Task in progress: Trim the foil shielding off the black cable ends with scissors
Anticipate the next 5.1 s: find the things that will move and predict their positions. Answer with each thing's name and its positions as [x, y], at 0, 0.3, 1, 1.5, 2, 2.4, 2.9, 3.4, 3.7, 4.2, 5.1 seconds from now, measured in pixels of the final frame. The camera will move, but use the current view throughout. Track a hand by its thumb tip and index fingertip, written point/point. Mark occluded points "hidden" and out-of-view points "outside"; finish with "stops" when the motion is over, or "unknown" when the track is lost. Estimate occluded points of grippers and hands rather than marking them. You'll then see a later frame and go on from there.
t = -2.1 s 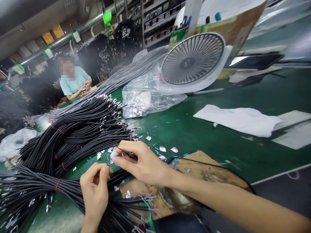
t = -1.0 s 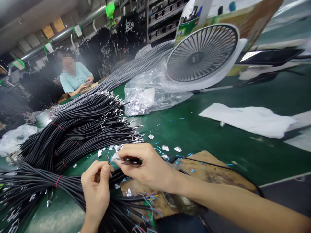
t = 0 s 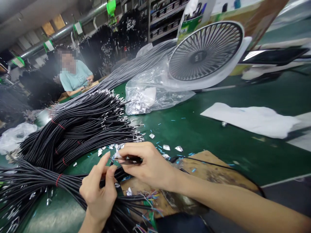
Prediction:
small dark scissors: [130, 160] [126, 176] [130, 161] [132, 160] [134, 160] [133, 162] [133, 163] [130, 150] [128, 152] [128, 152] [125, 155]
black cable: [108, 168] [109, 166] [104, 166] [104, 168] [105, 170] [105, 166] [104, 169] [116, 170] [113, 167] [116, 168] [112, 162]
left hand: [112, 166]/[109, 156] [108, 165]/[107, 162] [103, 166]/[105, 162] [108, 168]/[107, 163] [108, 168]/[107, 165] [106, 167]/[109, 165] [104, 165]/[110, 183] [116, 169]/[120, 177] [114, 166]/[117, 172] [116, 165]/[120, 174] [116, 163]/[117, 174]
right hand: [125, 161]/[120, 166] [123, 172]/[121, 177] [115, 160]/[108, 164] [117, 157]/[110, 165] [118, 156]/[112, 162] [119, 159]/[111, 161] [118, 160]/[114, 168] [115, 163]/[125, 166] [117, 157]/[126, 162] [117, 163]/[122, 166] [123, 158]/[124, 161]

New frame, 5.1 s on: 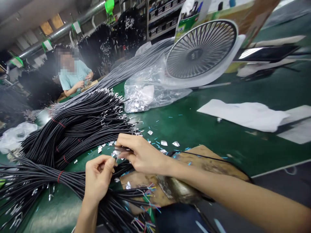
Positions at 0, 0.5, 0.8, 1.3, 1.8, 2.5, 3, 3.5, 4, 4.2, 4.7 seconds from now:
small dark scissors: [123, 150] [131, 146] [129, 151] [128, 151] [127, 175] [125, 156] [128, 153] [126, 157] [131, 139] [132, 134] [136, 136]
black cable: [112, 157] [107, 158] [109, 158] [109, 159] [108, 157] [110, 157] [111, 158] [110, 158] [114, 176] hidden hidden
left hand: [115, 157]/[117, 169] [106, 155]/[111, 165] [108, 156]/[113, 166] [108, 156]/[112, 169] [105, 153]/[109, 167] [112, 157]/[111, 167] [111, 157]/[111, 165] [113, 157]/[112, 166] [120, 163]/[114, 177] [119, 169]/[117, 179] [116, 154]/[114, 142]
right hand: [122, 153]/[123, 156] [115, 147]/[115, 152] [115, 150]/[120, 159] [116, 152]/[119, 159] [121, 163]/[118, 169] [122, 156]/[117, 161] [119, 155]/[120, 160] [121, 158]/[119, 162] [120, 138]/[128, 147] [120, 130]/[133, 143] [122, 132]/[127, 144]

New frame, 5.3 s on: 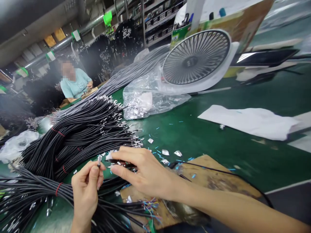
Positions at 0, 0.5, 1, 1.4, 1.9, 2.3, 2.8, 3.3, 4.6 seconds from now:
small dark scissors: [122, 164] [122, 167] [129, 164] [130, 165] [124, 188] [122, 192] [133, 163] [126, 164] [129, 167]
black cable: [99, 165] [103, 168] [101, 186] [114, 171] [114, 170] [110, 170] [116, 177] [107, 169] [107, 177]
left hand: [97, 164]/[105, 167] [101, 166]/[109, 175] [102, 178]/[108, 188] [113, 177]/[118, 181] [112, 174]/[119, 172] [111, 169]/[116, 173] [122, 173]/[123, 184] [111, 170]/[113, 171] [109, 174]/[111, 172]
right hand: [112, 166]/[108, 161] [112, 166]/[107, 167] [112, 165]/[112, 174] [117, 169]/[119, 174] [119, 176]/[120, 175] [118, 179]/[120, 179] [116, 166]/[119, 171] [114, 164]/[116, 170] [120, 167]/[120, 176]

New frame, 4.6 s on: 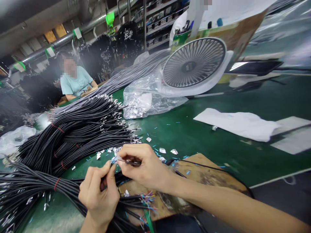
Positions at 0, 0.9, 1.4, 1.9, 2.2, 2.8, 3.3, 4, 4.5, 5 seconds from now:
small dark scissors: [130, 161] [130, 162] [130, 162] [132, 161] [131, 162] [126, 149] [152, 129] [129, 153] [132, 158] [130, 160]
black cable: [108, 171] [102, 167] [102, 169] [103, 163] [102, 166] [110, 167] [113, 166] [104, 167] stops
left hand: [111, 168]/[113, 166] [104, 168]/[106, 166] [105, 168]/[106, 167] [101, 164]/[106, 166] [99, 161]/[107, 180] [111, 165]/[114, 169] [109, 162]/[114, 179] [105, 168]/[106, 171] stops
right hand: [121, 161]/[121, 169] [114, 159]/[112, 168] [113, 156]/[114, 170] [117, 157]/[113, 163] [116, 157]/[115, 168] [113, 162]/[125, 164] [133, 128]/[134, 139] [113, 153]/[113, 157] [114, 158]/[110, 162] [114, 160]/[113, 169]

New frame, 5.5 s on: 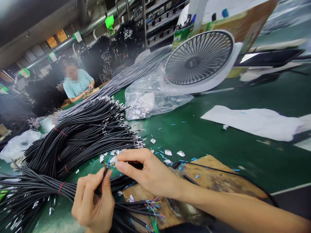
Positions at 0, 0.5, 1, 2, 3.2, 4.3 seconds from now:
small dark scissors: [133, 165] [132, 166] [133, 167] [134, 168] [132, 160] [128, 160]
black cable: [104, 173] [105, 172] [104, 173] [105, 171] [112, 172] [113, 171]
left hand: [107, 175]/[105, 172] [106, 178]/[104, 173] [107, 178]/[104, 174] [103, 170]/[111, 188] [113, 173]/[117, 175] [111, 166]/[113, 187]
right hand: [115, 161]/[115, 172] [115, 164]/[111, 169] [116, 165]/[112, 172] [118, 166]/[115, 172] [117, 162]/[122, 167] [124, 162]/[126, 168]

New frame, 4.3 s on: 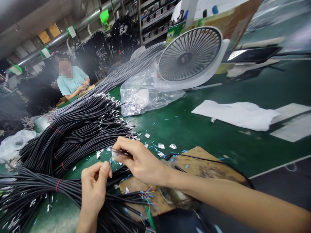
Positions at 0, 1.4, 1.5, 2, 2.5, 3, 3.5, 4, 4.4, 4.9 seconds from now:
small dark scissors: [122, 154] [125, 161] [124, 161] [126, 160] [129, 163] [126, 157] [125, 153] [122, 158] [119, 154] [123, 155]
black cable: [109, 165] [101, 165] [101, 165] [101, 164] [101, 165] [107, 166] [106, 169] [111, 165] [111, 162] [109, 164]
left hand: [107, 160]/[109, 181] [100, 167]/[101, 165] [100, 168]/[101, 165] [100, 166]/[101, 164] [99, 164]/[108, 179] [107, 165]/[111, 177] [111, 167]/[113, 169] [110, 163]/[115, 176] [109, 160]/[113, 179] [107, 163]/[113, 177]
right hand: [119, 156]/[121, 161] [112, 162]/[103, 161] [112, 161]/[103, 161] [114, 162]/[104, 160] [116, 163]/[107, 163] [112, 158]/[116, 162] [114, 156]/[116, 158] [118, 158]/[120, 161] [123, 152]/[120, 155] [111, 156]/[117, 159]

